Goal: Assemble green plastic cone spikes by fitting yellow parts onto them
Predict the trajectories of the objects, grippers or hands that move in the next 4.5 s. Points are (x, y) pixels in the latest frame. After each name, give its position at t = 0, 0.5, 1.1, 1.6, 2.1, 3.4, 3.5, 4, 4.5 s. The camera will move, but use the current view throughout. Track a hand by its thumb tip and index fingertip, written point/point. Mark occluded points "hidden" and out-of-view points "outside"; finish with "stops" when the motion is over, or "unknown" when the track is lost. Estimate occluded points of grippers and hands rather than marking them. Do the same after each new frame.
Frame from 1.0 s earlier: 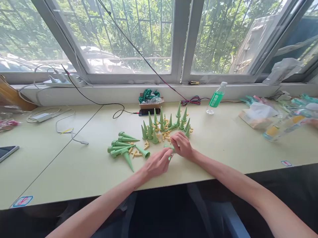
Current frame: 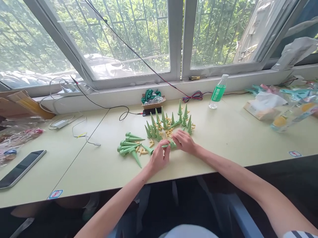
left hand: (169, 148)/(170, 145) (167, 144)/(168, 140) (166, 144)/(167, 140) (162, 141)/(163, 139) (162, 142)/(164, 139) (163, 144)/(165, 141) stops

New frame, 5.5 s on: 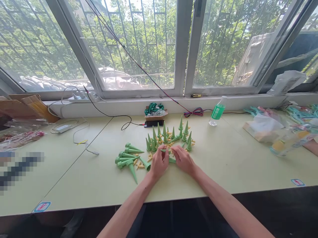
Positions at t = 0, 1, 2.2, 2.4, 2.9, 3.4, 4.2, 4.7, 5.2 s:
green plastic cone spike: (165, 151) (166, 152) (170, 156) (171, 156) (170, 153) (169, 154) stops
left hand: (168, 151)/(167, 148) (168, 153)/(168, 151) (172, 158)/(175, 153) (173, 158)/(175, 152) (173, 158)/(172, 151) (172, 158)/(172, 151) (172, 156)/(169, 150) (171, 155)/(170, 150) (171, 154)/(171, 154)
right hand: (175, 152)/(169, 150) (173, 156)/(170, 153) (175, 152)/(176, 157) (176, 152)/(177, 158) (176, 153)/(178, 160) (175, 153)/(176, 160) (176, 158)/(170, 152) stops

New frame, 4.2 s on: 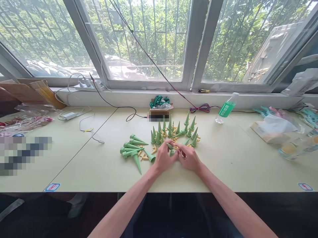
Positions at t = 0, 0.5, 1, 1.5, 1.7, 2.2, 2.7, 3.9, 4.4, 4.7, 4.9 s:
green plastic cone spike: (170, 147) (171, 147) (172, 149) (171, 148) (172, 147) (174, 150) (174, 145) stops
left hand: (176, 150)/(174, 144) (175, 149)/(174, 145) (175, 148)/(175, 148) (174, 147)/(174, 147) (175, 148)/(175, 149) (175, 151)/(179, 148) (169, 143)/(171, 141) (175, 147)/(176, 138) stops
right hand: (180, 152)/(174, 146) (178, 151)/(174, 148) (179, 149)/(175, 147) (178, 149)/(174, 147) (178, 149)/(175, 147) (179, 148)/(176, 149) (179, 146)/(177, 148) (182, 145)/(182, 150) stops

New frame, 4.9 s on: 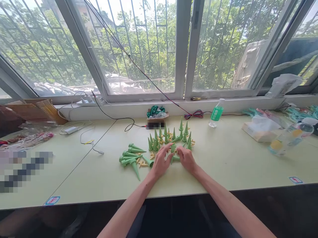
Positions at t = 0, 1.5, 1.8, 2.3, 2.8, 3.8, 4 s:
left hand: (172, 154)/(172, 144) (171, 151)/(171, 146) (173, 152)/(173, 149) (172, 152)/(170, 155) (172, 152)/(173, 149) (172, 152)/(172, 154) (172, 153)/(172, 151)
right hand: (178, 149)/(180, 156) (176, 150)/(177, 156) (177, 149)/(179, 155) (175, 151)/(174, 150) (176, 151)/(176, 156) (176, 150)/(177, 156) (176, 150)/(180, 157)

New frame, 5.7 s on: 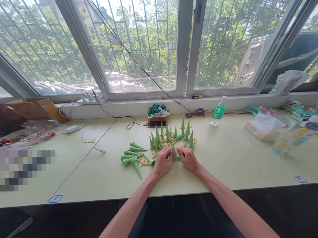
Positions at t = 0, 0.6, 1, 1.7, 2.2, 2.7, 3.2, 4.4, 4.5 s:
left hand: (174, 152)/(173, 156) (174, 152)/(175, 147) (172, 150)/(172, 146) (175, 153)/(175, 147) (175, 152)/(174, 145) (176, 153)/(173, 155) (176, 154)/(176, 151) (175, 153)/(176, 146) (174, 152)/(174, 147)

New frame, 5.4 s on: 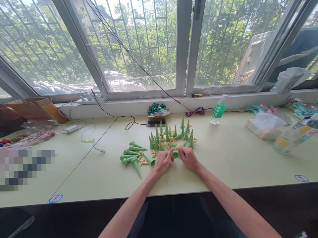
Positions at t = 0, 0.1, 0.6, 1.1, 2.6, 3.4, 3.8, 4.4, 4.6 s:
green plastic cone spike: (175, 153) (176, 153) (175, 148) (175, 151) (175, 150) (176, 153) (174, 149) (176, 150) (177, 146)
left hand: (173, 149)/(173, 163) (173, 149)/(173, 162) (178, 155)/(176, 156) (175, 151)/(177, 147) (173, 147)/(173, 157) (178, 154)/(173, 156) (177, 151)/(176, 153) (177, 152)/(176, 152) (175, 149)/(174, 151)

